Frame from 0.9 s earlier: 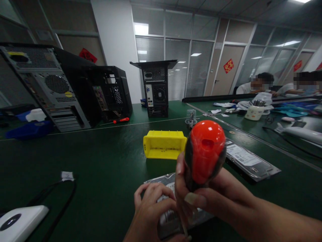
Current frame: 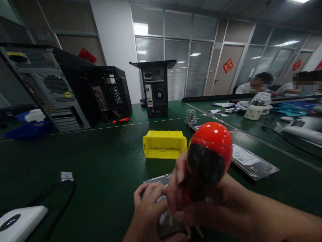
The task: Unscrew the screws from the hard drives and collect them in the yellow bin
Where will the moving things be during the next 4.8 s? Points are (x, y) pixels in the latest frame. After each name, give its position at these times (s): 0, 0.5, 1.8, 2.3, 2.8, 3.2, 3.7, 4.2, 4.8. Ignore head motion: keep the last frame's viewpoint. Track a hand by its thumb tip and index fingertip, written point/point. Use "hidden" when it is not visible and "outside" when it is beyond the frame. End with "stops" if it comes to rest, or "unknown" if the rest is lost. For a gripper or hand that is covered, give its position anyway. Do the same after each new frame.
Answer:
red and black screwdriver: (205, 168) (197, 168) (210, 165) (202, 169) (218, 185) (197, 167) (199, 165) (200, 163) (209, 160)
left hand: (183, 237)/(180, 210) (180, 238)/(180, 216) (183, 239)/(182, 215) (184, 241)/(180, 212) (187, 234)/(181, 214) (184, 238)/(181, 216) (181, 231)/(179, 208) (177, 229)/(185, 197) (176, 230)/(181, 194)
right hand: (187, 224)/(174, 192) (208, 167)/(172, 169) (192, 199)/(176, 161) (185, 211)/(175, 185) (191, 241)/(187, 217) (198, 177)/(171, 159) (186, 190)/(232, 109) (207, 161)/(200, 108) (212, 160)/(211, 114)

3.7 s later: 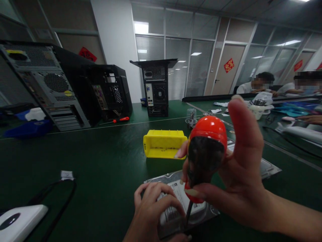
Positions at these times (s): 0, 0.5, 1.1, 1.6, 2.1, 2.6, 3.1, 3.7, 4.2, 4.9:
red and black screwdriver: (203, 165) (204, 163) (214, 160) (211, 161) (211, 161) (216, 163) (218, 162) (222, 167) (228, 170) (228, 168)
left hand: (182, 231)/(180, 208) (178, 230)/(186, 197) (177, 231)/(182, 194) (179, 229)/(184, 194) (177, 230)/(182, 193) (178, 229)/(181, 192) (177, 230)/(182, 193) stops
right hand: (188, 190)/(240, 106) (211, 161)/(205, 106) (216, 160)/(216, 112) (234, 132)/(214, 117) (228, 133)/(211, 117) (231, 138)/(220, 120) (241, 126)/(211, 113) (252, 149)/(222, 133) (247, 150)/(226, 127) (252, 135)/(230, 128)

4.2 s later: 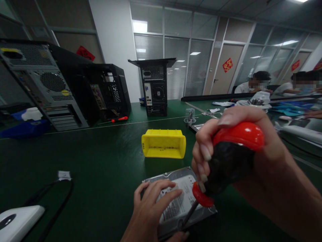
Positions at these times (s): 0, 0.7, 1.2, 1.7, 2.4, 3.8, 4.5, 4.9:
red and black screwdriver: (222, 168) (223, 166) (219, 165) (221, 169) hidden hidden (238, 170) (227, 169)
right hand: (242, 148)/(221, 125) (246, 133)/(225, 126) (244, 134)/(225, 132) (246, 126)/(222, 132) unknown

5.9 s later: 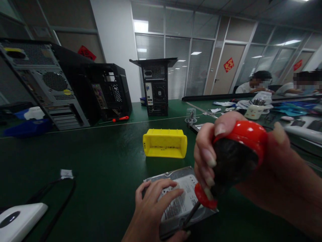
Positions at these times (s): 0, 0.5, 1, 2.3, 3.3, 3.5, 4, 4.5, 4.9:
red and black screwdriver: (227, 167) (239, 165) (229, 168) (243, 169) (244, 173) (238, 166) (232, 170) (232, 170) (227, 166)
left hand: (175, 228)/(181, 191) (177, 229)/(181, 191) (176, 230)/(180, 192) (139, 168)/(151, 168) (151, 174)/(155, 169) (188, 230)/(190, 212) (180, 232)/(189, 206) stops

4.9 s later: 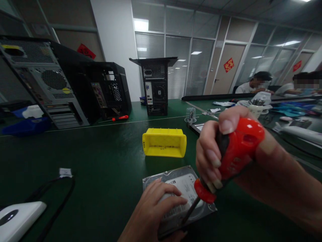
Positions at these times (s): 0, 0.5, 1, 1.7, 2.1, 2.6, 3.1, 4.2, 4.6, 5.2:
red and black screwdriver: (225, 164) (226, 165) (232, 166) (216, 144) (195, 142) (210, 154) stops
left hand: (178, 231)/(187, 202) (176, 229)/(187, 202) (177, 231)/(186, 200) (178, 234)/(187, 199) (178, 236)/(187, 200) (181, 234)/(188, 203) (144, 161)/(138, 148) (141, 160)/(138, 150) (139, 161)/(137, 150) (136, 162)/(140, 152)

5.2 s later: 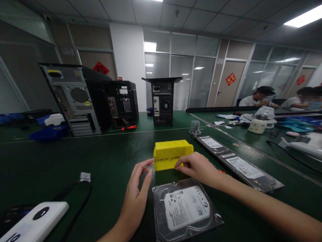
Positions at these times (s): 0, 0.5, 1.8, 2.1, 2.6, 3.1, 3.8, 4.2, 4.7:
tiny metal screw: (176, 167) (213, 207) (214, 212) (216, 213) (217, 211) (216, 212) stops
left hand: (150, 170)/(152, 161) (158, 174)/(163, 174) (161, 175)/(165, 174) (161, 174)/(166, 174) (161, 174)/(165, 174) (162, 174)/(165, 174) (160, 174)/(164, 174) (163, 179)/(167, 178) (163, 179)/(168, 179)
right hand: (176, 169)/(177, 167) (217, 210)/(213, 212) (220, 212)/(216, 217) (223, 215)/(219, 219) (221, 211)/(218, 215) (223, 213)/(217, 217) (226, 217)/(215, 217) stops

